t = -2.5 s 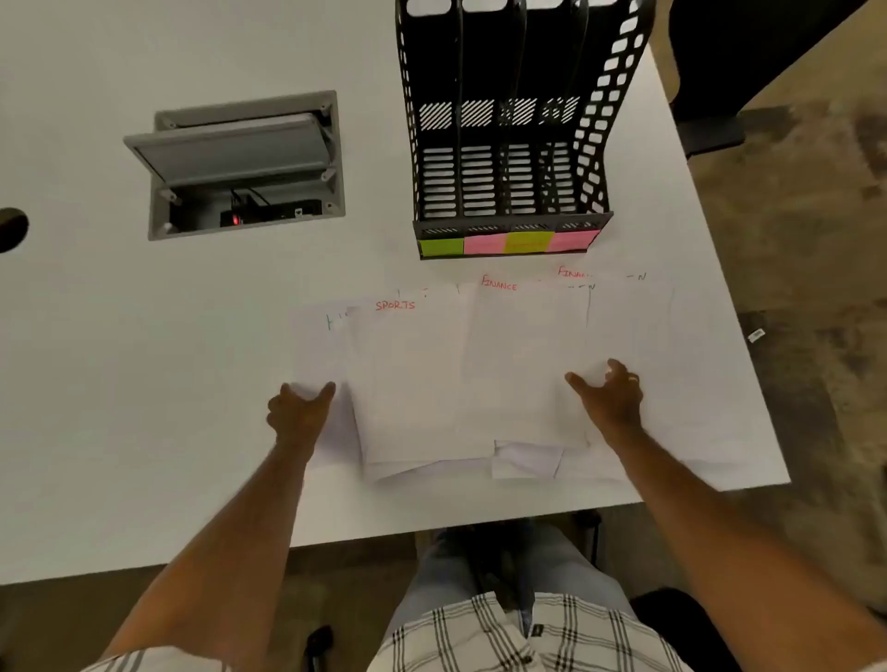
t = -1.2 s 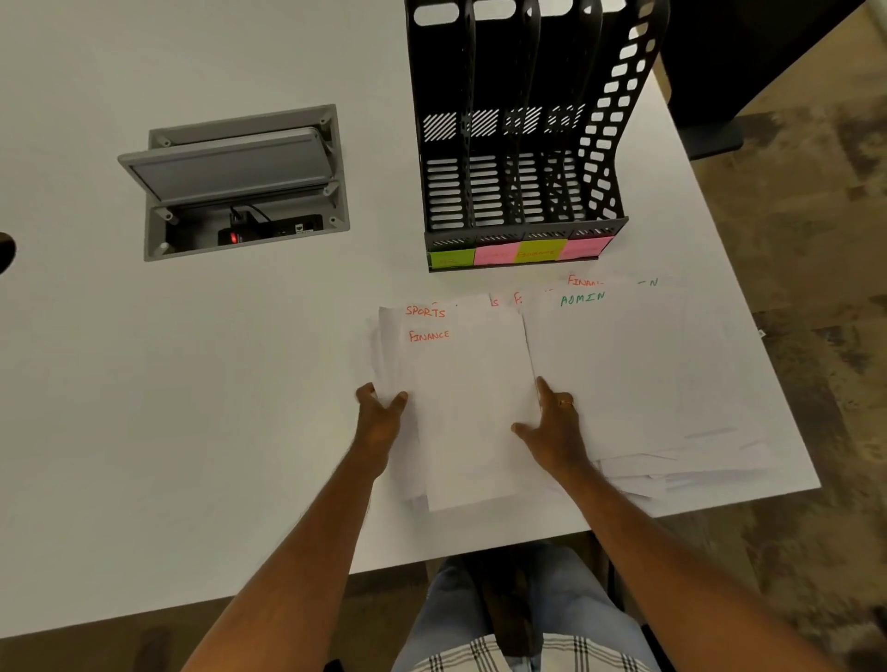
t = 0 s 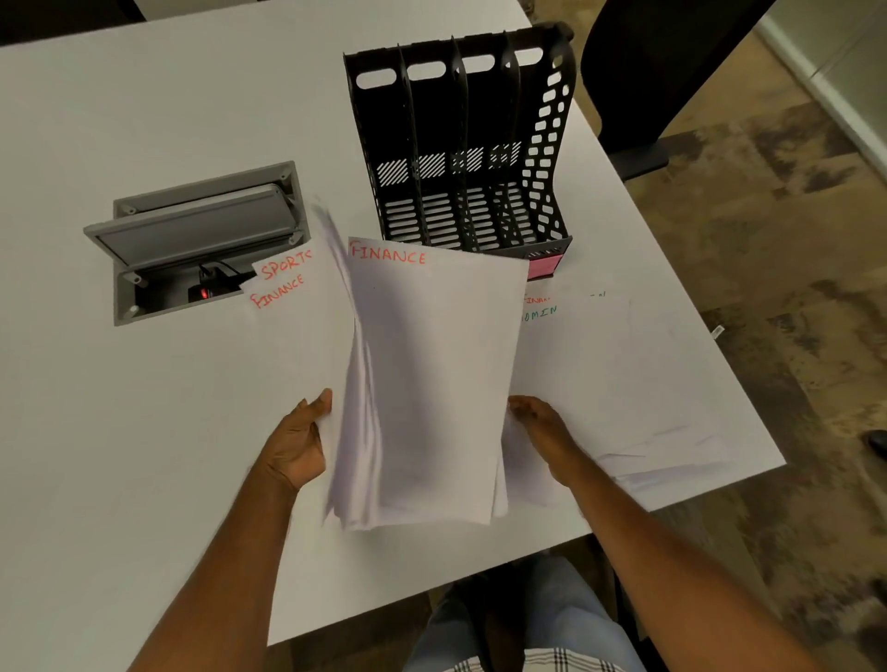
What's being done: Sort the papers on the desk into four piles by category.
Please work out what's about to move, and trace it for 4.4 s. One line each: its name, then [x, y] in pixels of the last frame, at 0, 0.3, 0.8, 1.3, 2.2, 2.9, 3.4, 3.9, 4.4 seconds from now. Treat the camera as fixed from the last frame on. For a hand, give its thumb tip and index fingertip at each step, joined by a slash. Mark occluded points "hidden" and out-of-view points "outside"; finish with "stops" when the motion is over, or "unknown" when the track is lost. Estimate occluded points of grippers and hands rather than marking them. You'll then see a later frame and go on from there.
stack of labelled papers: [402, 381] [455, 400] [481, 410] [518, 391] [501, 398] [507, 399] [518, 403] [507, 402] [509, 403]
bunch of papers topped ADMIN: [589, 385] [589, 385] [589, 385] [589, 385] [602, 368] [621, 289] [545, 375] [531, 381] [537, 382]
bunch of papers topped ADMIN: hidden hidden hidden hidden hidden hidden [652, 348] [652, 348] [633, 354]
left hand: [333, 397]/[351, 393] [403, 408]/[404, 395] [456, 410]/[451, 399] [443, 391]/[418, 383] [467, 389]/[455, 384] [467, 398]/[460, 393] [458, 373]/[462, 381] [471, 394]/[462, 385] [475, 389]/[462, 385]
right hand: [515, 405]/[507, 400] [574, 359]/[521, 372] [499, 408]/[504, 394] [583, 406]/[590, 373] [599, 382]/[638, 373] [656, 328]/[667, 305] [572, 414]/[602, 373] [584, 397]/[587, 372] [628, 374]/[670, 375]

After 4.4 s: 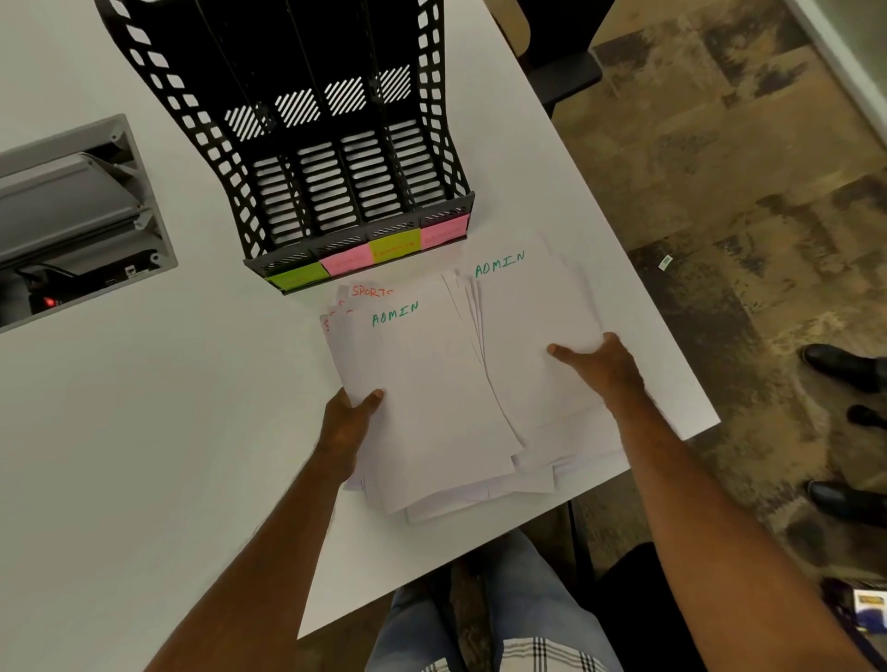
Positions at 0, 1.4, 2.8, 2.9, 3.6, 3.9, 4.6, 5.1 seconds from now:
stack of labelled papers: [423, 398] [433, 401] [445, 406] [438, 414] [437, 405] [441, 401] [432, 379] [462, 318]
bunch of papers topped ADMIN: [541, 346] [432, 408] [443, 410] [428, 419] hidden hidden hidden hidden
bunch of papers marked SPORTS and FINANCE: hidden [558, 384] [514, 295] [488, 297] [436, 398] [440, 398] [432, 378] hidden
left hand: [379, 389]/[369, 383] [353, 372]/[359, 380] [384, 402]/[375, 390] [384, 399]/[377, 391] [396, 393]/[385, 384] [385, 401]/[366, 398] [394, 384]/[380, 369] [384, 338]/[356, 302]
right hand: [553, 349]/[601, 340] [499, 426]/[502, 371] [563, 305]/[577, 289] [544, 301]/[561, 281] [482, 396]/[505, 374] [488, 387]/[519, 371] [467, 380]/[478, 359] [492, 354]/[527, 319]

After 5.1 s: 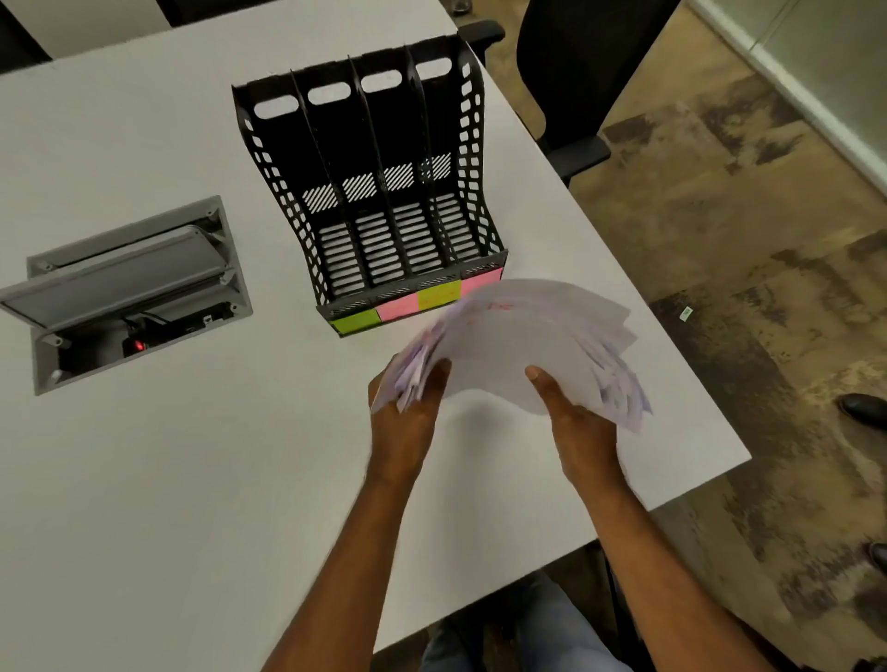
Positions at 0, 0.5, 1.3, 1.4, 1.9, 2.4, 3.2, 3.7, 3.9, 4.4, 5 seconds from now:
stack of labelled papers: [506, 346] [486, 371] [472, 457] [477, 466] [475, 465] [477, 458] [456, 454] [404, 469] [372, 477] [309, 492] [296, 504]
FINANCE sheet: hidden hidden [477, 456] [480, 463] [572, 417] [604, 408] [626, 380] stops
HR sheet: hidden hidden hidden hidden [477, 464] [483, 456] [462, 451] [487, 406] [494, 414] [462, 426] [462, 426]
ADMIN sheet: hidden hidden hidden hidden hidden hidden hidden [404, 469] [376, 476] [313, 491] [318, 488]
left hand: [443, 361]/[422, 331] [447, 386]/[444, 367] [444, 470]/[442, 467] [441, 480]/[440, 475] [432, 484]/[426, 473] [434, 479]/[426, 468] [416, 478]/[416, 470] [366, 497]/[367, 487] [328, 511]/[331, 499] [266, 522]/[272, 508] [258, 534]/[261, 516]
right hand: [531, 377]/[559, 350] [524, 396]/[531, 369] [521, 441]/[534, 445] [528, 446]/[536, 452] [628, 404]/[636, 380] [566, 426]/[585, 383] [498, 439]/[515, 436] [533, 410]/[538, 391] [539, 420]/[548, 378] [354, 475]/[380, 450] [373, 482]/[369, 500]

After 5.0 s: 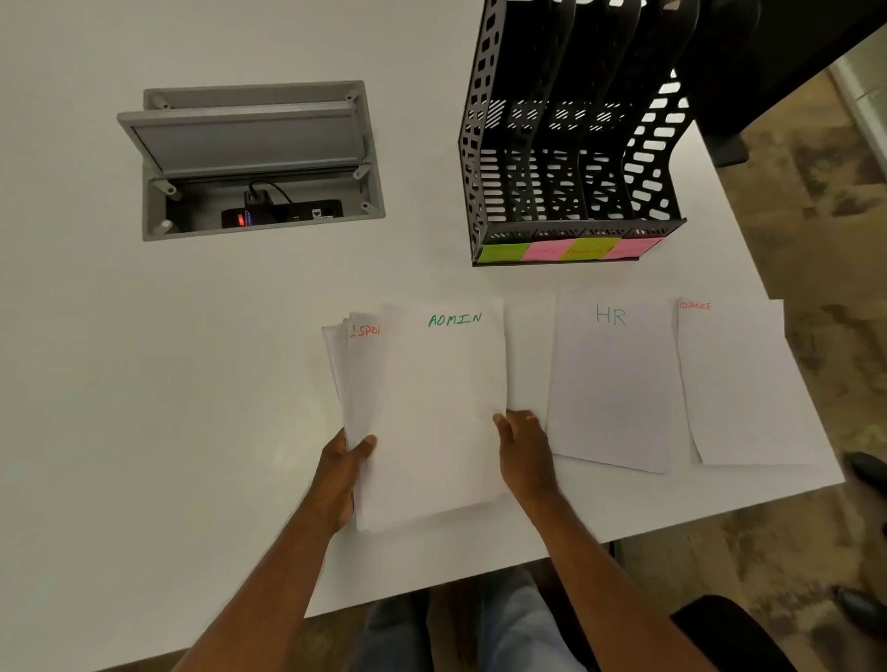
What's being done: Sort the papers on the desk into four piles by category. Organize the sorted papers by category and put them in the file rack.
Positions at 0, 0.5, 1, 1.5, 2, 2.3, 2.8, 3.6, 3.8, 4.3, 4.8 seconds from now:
stack of labelled papers: [413, 418] [353, 411] [319, 405] [354, 421] [396, 420] [378, 412] [286, 370] [335, 408] [334, 404] [297, 420] [290, 411]
ADMIN sheet: [441, 409] [478, 388] [502, 399] [517, 397] stops
SPORTS sheet: [367, 416] [355, 408] [325, 401] [358, 417] [429, 401] [435, 371] [426, 357] [410, 350] hidden hidden hidden
SPORTS sheet: hidden hidden hidden hidden [355, 414] [349, 408] [286, 370] [338, 401] [338, 398] [418, 351] [394, 393]
left hand: [375, 439]/[373, 422] [311, 436]/[311, 420] [270, 436]/[273, 420] [306, 452]/[313, 434] [354, 438]/[356, 418] [336, 428]/[337, 411] [253, 429]/[269, 413] [277, 443]/[285, 427] [278, 440]/[288, 427] [243, 450]/[257, 438] [240, 451]/[253, 438]
right hand: [503, 415]/[493, 432] [523, 417]/[541, 386] [552, 434]/[564, 402] [457, 421]/[468, 399] [478, 417]/[478, 420] [502, 400]/[491, 404] [480, 391]/[483, 408] [424, 377]/[418, 390] [393, 400]/[418, 412] [475, 379]/[472, 383] [425, 406]/[432, 420]

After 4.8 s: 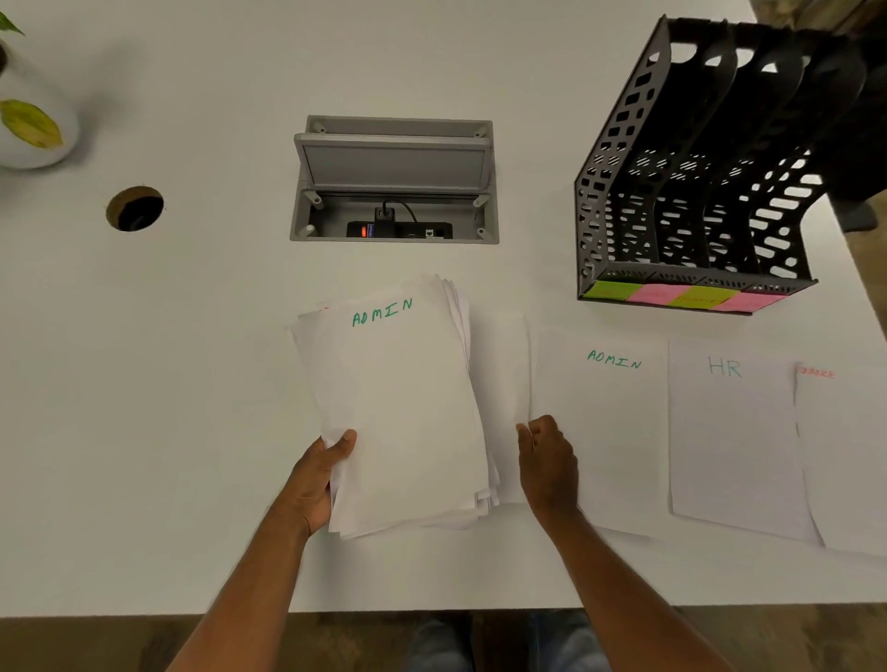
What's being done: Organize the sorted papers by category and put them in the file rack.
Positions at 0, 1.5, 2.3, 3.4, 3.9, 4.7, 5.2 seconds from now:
stack of labelled papers: [399, 409] [479, 408] [459, 411] [475, 414] [467, 408] [692, 437] [740, 429]
SPORTS sheet: [496, 409] hidden hidden hidden hidden [460, 401] [460, 401]
ADMIN sheet: [402, 409] [516, 393] [596, 418] hidden hidden hidden hidden
ADMIN sheet: hidden hidden [457, 410] [611, 404] [587, 408] stops
FINANCE sheet: hidden hidden hidden [479, 413] [475, 408] [739, 413] [869, 444]
FINANCE sheet: hidden hidden hidden hidden hidden [647, 416] [747, 428]
left hand: [355, 437]/[363, 427] [437, 420]/[437, 410] [408, 419]/[411, 407] [427, 418]/[430, 410] [421, 420]/[427, 406] [645, 420]/[648, 406] [690, 421]/[694, 408]
right hand: [524, 426]/[530, 441] [560, 413]/[557, 429] [647, 446]/[654, 439] [656, 437]/[665, 440] [602, 429]/[623, 420] [795, 453]/[778, 457] outside

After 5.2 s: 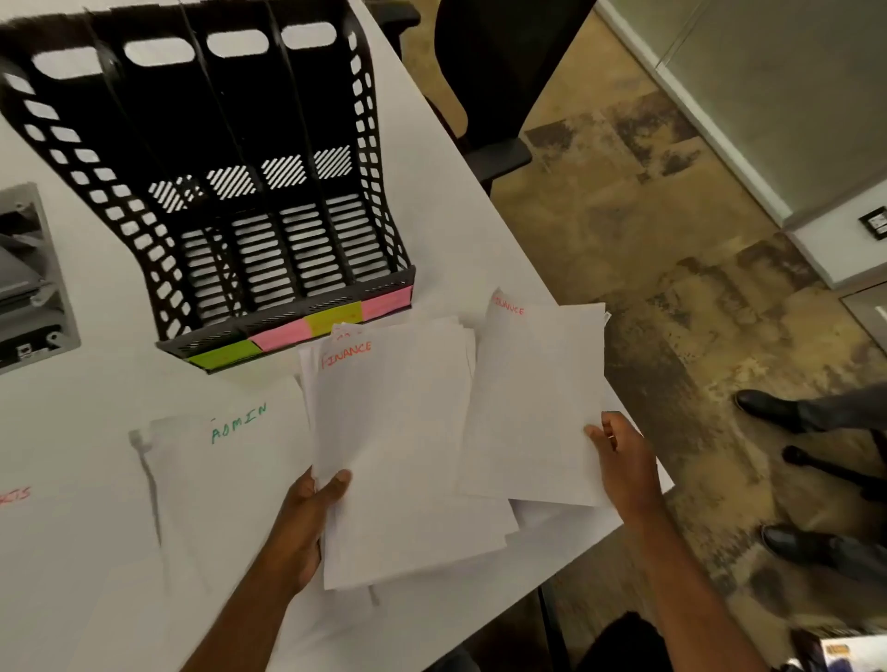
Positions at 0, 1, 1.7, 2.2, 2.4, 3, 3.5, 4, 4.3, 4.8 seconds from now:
stack of labelled papers: [405, 454] [421, 441] [396, 440] [409, 443] [407, 454] [391, 447] [366, 453] [81, 605] outside outside
FINANCE sheet: [534, 402] [567, 409] hidden hidden hidden hidden hidden hidden hidden hidden
FINANCE sheet: [405, 454] [426, 438] [540, 422] [560, 416] [560, 416] hidden hidden hidden hidden hidden
FINANCE sheet: hidden hidden [392, 443] [406, 443] [412, 441] [536, 418] [545, 407] stops
SPORTS sheet: hidden hidden hidden hidden hidden [395, 447] [370, 453] [106, 585] [34, 602] [88, 594]
left hand: [346, 476]/[350, 457] [368, 458]/[371, 443] [338, 465]/[339, 446] [358, 467]/[360, 447] [357, 471]/[363, 453] [337, 473]/[341, 455] [302, 492]/[311, 474] outside/[17, 633] outside outside
right hand: [593, 429]/[595, 438] [480, 426]/[503, 447] [598, 426]/[613, 410] [462, 447]/[483, 447] [482, 434]/[498, 461] [596, 421]/[603, 406] [411, 449]/[437, 436] [197, 561]/[214, 611] [120, 599]/[115, 603] [127, 605]/[154, 578]

